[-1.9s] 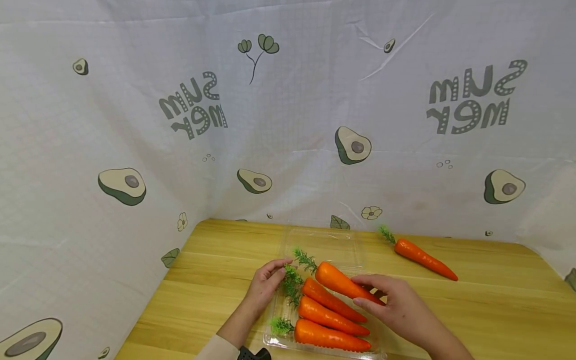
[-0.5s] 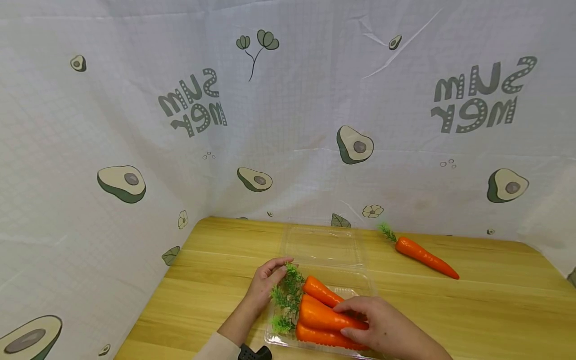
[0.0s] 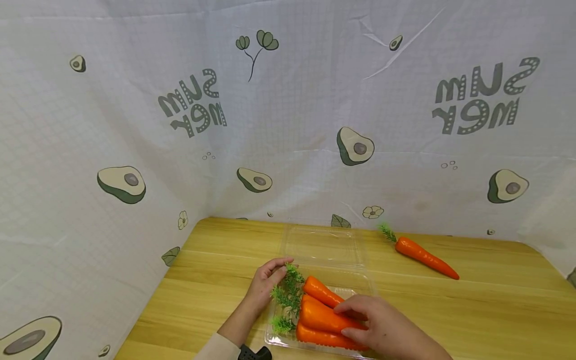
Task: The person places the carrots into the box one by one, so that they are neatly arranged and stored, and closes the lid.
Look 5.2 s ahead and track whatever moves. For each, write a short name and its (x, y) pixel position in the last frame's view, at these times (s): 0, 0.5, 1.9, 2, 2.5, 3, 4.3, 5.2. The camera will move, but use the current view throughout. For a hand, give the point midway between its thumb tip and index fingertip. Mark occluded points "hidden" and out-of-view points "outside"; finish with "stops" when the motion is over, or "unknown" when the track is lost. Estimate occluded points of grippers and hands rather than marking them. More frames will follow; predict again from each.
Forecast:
orange toy carrot with green leaves: (421, 254) (421, 254) (421, 254) (421, 254) (421, 254) (419, 253) (410, 247) (388, 251)
right hand: (349, 329) (367, 296) (425, 248) (428, 244) (442, 241) (443, 257) (432, 258) (410, 266)

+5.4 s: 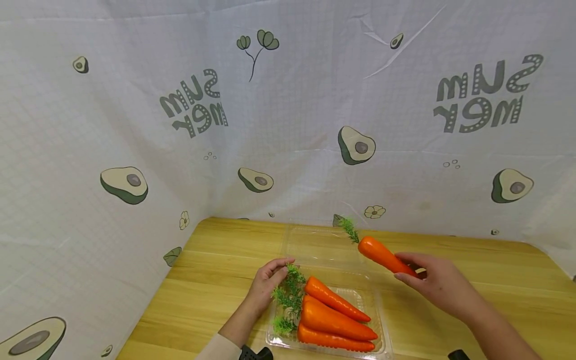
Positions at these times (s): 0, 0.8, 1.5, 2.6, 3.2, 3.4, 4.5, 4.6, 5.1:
orange toy carrot with green leaves: (329, 320) (329, 320) (329, 320) (329, 320) (329, 320) (329, 320) (331, 301) (331, 298) (329, 289)
orange toy carrot with green leaves: (383, 256) (348, 278) (333, 296) (333, 301) (333, 301) (333, 301) (334, 283) (334, 280) (332, 272)
clear plastic box with hinged lid: (328, 308) (328, 307) (329, 308) (328, 308) (328, 306) (328, 307) (328, 286) (329, 283) (328, 276)
left hand: (301, 267) (300, 266) (300, 267) (294, 258) (293, 261) (294, 263) (296, 247) (296, 245) (296, 241)
right hand: (406, 272) (369, 293) (353, 308) (371, 281) (378, 271) (380, 272) (380, 253) (380, 251) (378, 247)

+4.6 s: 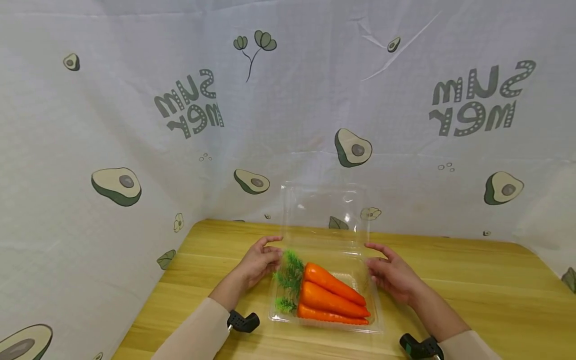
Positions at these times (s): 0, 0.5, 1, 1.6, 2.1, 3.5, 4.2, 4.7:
orange toy carrot with green leaves: (328, 301) (326, 292) (326, 292) (326, 292) (326, 292) (325, 282) (326, 274) (326, 275)
orange toy carrot with green leaves: (330, 283) (328, 274) (328, 274) (328, 274) (328, 274) (327, 266) (328, 259) (328, 260)
clear plastic box with hinged lid: (326, 286) (325, 279) (325, 278) (326, 278) (326, 279) (324, 271) (324, 264) (324, 265)
left hand: (292, 248) (292, 243) (292, 245) (291, 245) (291, 244) (286, 283) (288, 277) (288, 279)
right hand: (376, 254) (375, 249) (376, 252) (378, 252) (383, 260) (383, 291) stops

